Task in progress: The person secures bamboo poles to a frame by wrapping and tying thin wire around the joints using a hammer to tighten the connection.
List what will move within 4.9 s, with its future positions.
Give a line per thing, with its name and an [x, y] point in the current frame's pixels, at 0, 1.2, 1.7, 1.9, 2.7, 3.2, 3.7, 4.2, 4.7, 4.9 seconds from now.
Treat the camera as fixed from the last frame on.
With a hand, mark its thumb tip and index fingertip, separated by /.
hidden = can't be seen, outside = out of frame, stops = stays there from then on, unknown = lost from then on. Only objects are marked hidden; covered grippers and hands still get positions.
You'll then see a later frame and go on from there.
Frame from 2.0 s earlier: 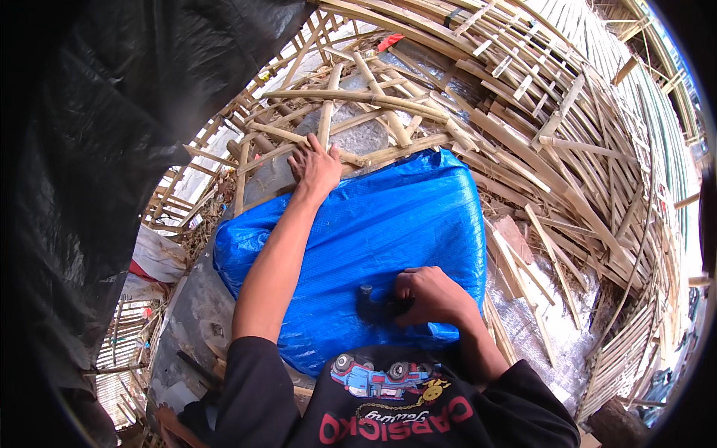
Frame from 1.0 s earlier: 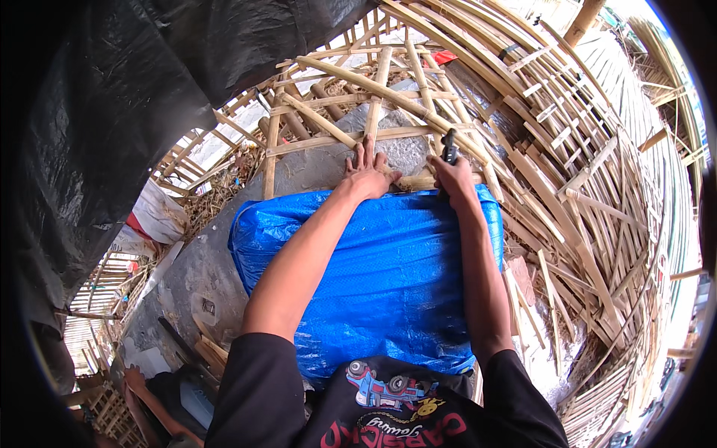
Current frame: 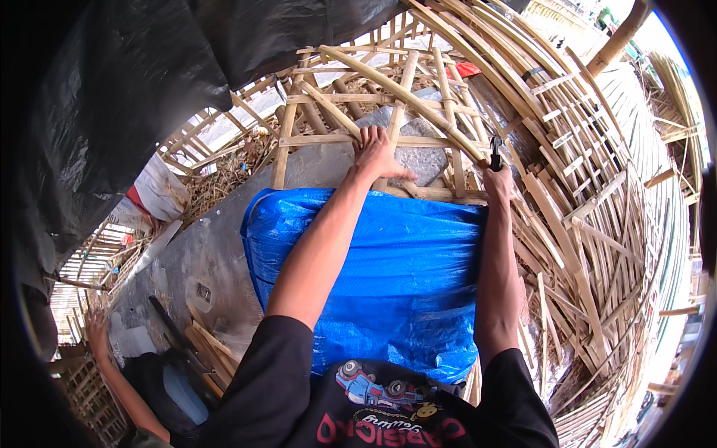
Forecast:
black claw hammer: [496, 159] [448, 148] [434, 146] [438, 149] [438, 148] [439, 148] [440, 148] [441, 142] [441, 148] [443, 148]
bamboo lattice frame: [395, 121] [353, 119] [341, 122] [348, 124] [350, 120] [350, 120] [352, 119] [347, 122] [348, 124] [356, 110]
left hand: [413, 180]/[378, 129] [371, 132]/[344, 115] [166, 280]/[158, 271] [198, 312]/[193, 313] [203, 295]/[202, 292] [204, 294]/[203, 291] [204, 288]/[201, 293] [183, 279]/[180, 282] [309, 140]/[318, 114] [411, 124]/[414, 112]
right hand: [480, 161]/[489, 165] [423, 169]/[446, 137] [409, 165]/[438, 137] [415, 168]/[440, 146] [415, 166]/[439, 146] [415, 164]/[440, 141] [417, 165]/[442, 140] [416, 159]/[444, 135] [418, 165]/[448, 142] [419, 166]/[447, 143]

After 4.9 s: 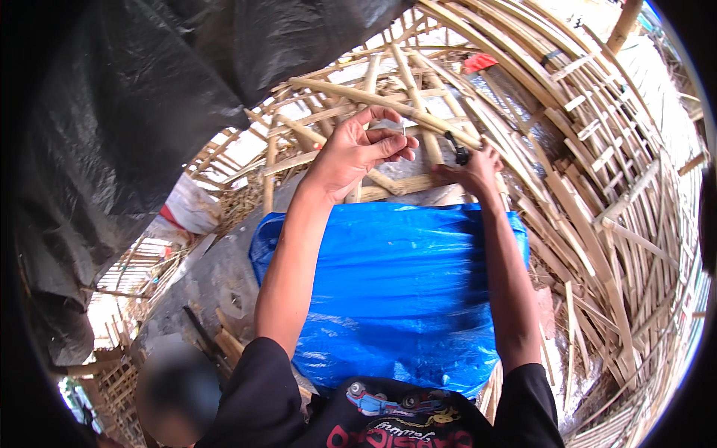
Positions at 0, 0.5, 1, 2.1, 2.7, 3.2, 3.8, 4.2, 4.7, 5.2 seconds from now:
black claw hammer: [459, 152] [462, 152] [466, 150] [468, 147] [492, 143] [474, 174] [475, 159] [471, 156] [478, 159] [480, 165]
bamboo lattice frame: [364, 121] [361, 134] [361, 137] [360, 140] [361, 145] [357, 148] [360, 146] [355, 147] [358, 146] [357, 153]
small metal nail: [403, 127] [433, 166] [448, 162] [447, 166] [443, 168] [442, 167] hidden hidden hidden [446, 172]
left hand: [401, 139]/[405, 125] [431, 165]/[435, 160] [443, 168]/[446, 158] [443, 169]/[443, 164] [443, 167]/[443, 162] [443, 167]/[441, 164] [446, 169]/[446, 163] stops
right hand: [434, 174]/[464, 145] [439, 171]/[465, 143] [445, 172]/[469, 145] [446, 163]/[466, 149] [463, 150]/[477, 164] [457, 180]/[472, 195] [452, 179]/[472, 178] [447, 180]/[467, 179] [454, 173]/[468, 178] [468, 175]/[479, 184]

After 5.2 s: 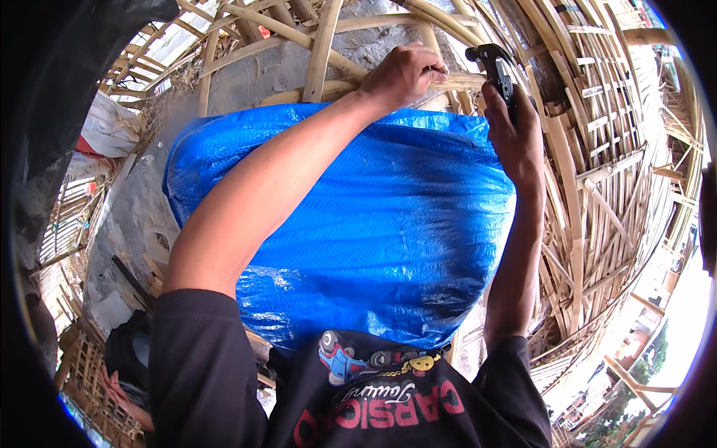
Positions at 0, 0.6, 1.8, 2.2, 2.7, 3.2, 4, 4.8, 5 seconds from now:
black claw hammer: [501, 83] [495, 79] [496, 82] [494, 80] [481, 76] [482, 73] [505, 87] [509, 86] [503, 80]
bamboo lattice frame: [325, 31] [324, 32] [323, 15] [326, 11] [307, 13] [308, 16] [342, 10] [333, 19] [323, 26]
left hand: [444, 76]/[442, 70] [445, 76]/[440, 67] [327, 14]/[321, 13] [295, 23]/[292, 25] [278, 31]/[277, 30] [405, 37]/[393, 28] [327, 13]/[320, 20] [447, 55]/[441, 49] [442, 54]/[435, 49]
right hand: [485, 90]/[489, 103] [487, 81]/[499, 97] [481, 91]/[493, 103] [474, 84]/[496, 103] [459, 86]/[479, 99] [457, 83]/[476, 102] [483, 91]/[500, 107] [484, 89]/[503, 100] [480, 83]/[502, 94]

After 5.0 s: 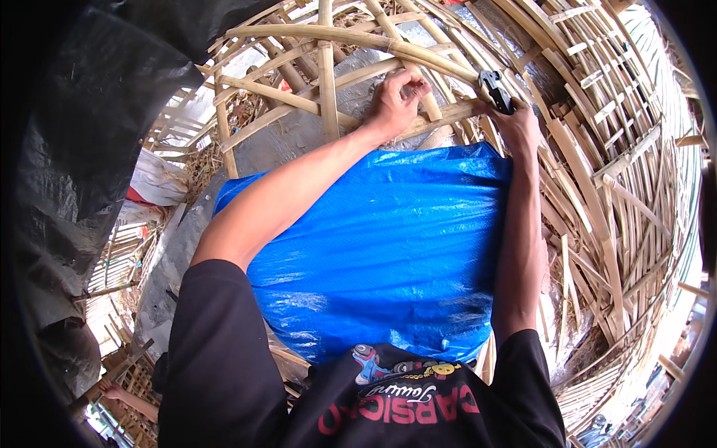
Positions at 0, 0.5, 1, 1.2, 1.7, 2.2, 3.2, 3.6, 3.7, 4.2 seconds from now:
black claw hammer: [497, 95] [492, 81] [492, 81] [493, 80] [464, 112] [454, 122] [466, 116] [459, 123] [465, 110] [474, 109]
bamboo lattice frame: [327, 83] [323, 91] [322, 99] [321, 97] [322, 102] [325, 102] [329, 100] stops
small metal nail: hidden hidden hidden hidden [434, 105] [432, 101] [447, 100] stops
left hand: [431, 89]/[424, 85] [433, 90]/[427, 91] [441, 114]/[439, 110] [439, 113]/[439, 109] [439, 110]/[440, 104] [442, 112]/[441, 102] stops
right hand: [475, 105]/[502, 109] [474, 95]/[496, 97] [477, 96]/[498, 96] [477, 95]/[499, 95] [453, 115]/[472, 142] [468, 106]/[462, 149] [483, 102]/[469, 138] stops

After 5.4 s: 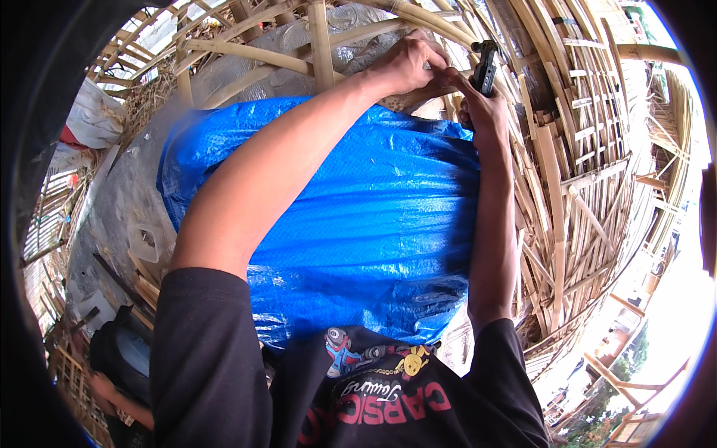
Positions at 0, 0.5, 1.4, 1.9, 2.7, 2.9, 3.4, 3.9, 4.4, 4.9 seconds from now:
black claw hammer: [484, 73] [499, 80] [487, 94] [475, 99] [480, 90] [504, 84] [498, 85] [502, 85] [493, 88] [486, 74]
left hand: [437, 75]/[451, 72] [446, 86]/[449, 78] [450, 86]/[451, 74] [447, 85]/[448, 73] [449, 85]/[446, 75] [449, 89]/[447, 78] [451, 87]/[450, 78] [448, 86]/[447, 78] [449, 88]/[448, 77] [439, 77]/[446, 63]
right hand: [452, 75]/[464, 92] [483, 81]/[481, 104] [482, 103]/[475, 126] [480, 102]/[471, 124] [480, 99]/[476, 125] [493, 97]/[483, 115] [489, 97]/[480, 120] [493, 97]/[481, 116] [489, 97]/[477, 121] [453, 82]/[468, 87]

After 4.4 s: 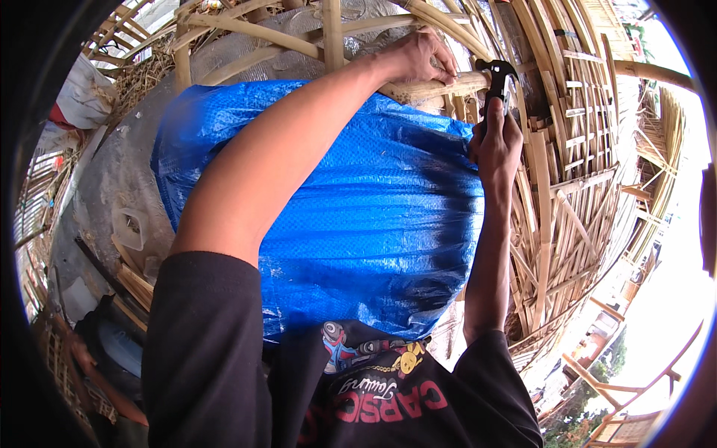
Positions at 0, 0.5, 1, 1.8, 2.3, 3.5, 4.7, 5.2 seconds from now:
black claw hammer: [495, 92] [487, 77] [482, 78] [478, 79] [483, 75] [559, 93] [560, 100] [558, 119]
bamboo lattice frame: [333, 31] [324, 27] [324, 33] [319, 26] [317, 17] [304, 28] [311, 24] [319, 26]
left hand: [450, 87]/[451, 77] [442, 76]/[450, 63] [403, 12]/outside [431, 54]/[388, 8] [434, 46]/[378, 38] [413, 33]/[365, 29] [422, 39]/outside [425, 42]/outside
right hand: [492, 99]/[477, 121] [455, 82]/[467, 88] [449, 82]/[466, 93] [447, 81]/[458, 94] [449, 77]/[460, 91] [553, 102]/[525, 102] [550, 105]/[522, 106] [534, 118]/[519, 105]

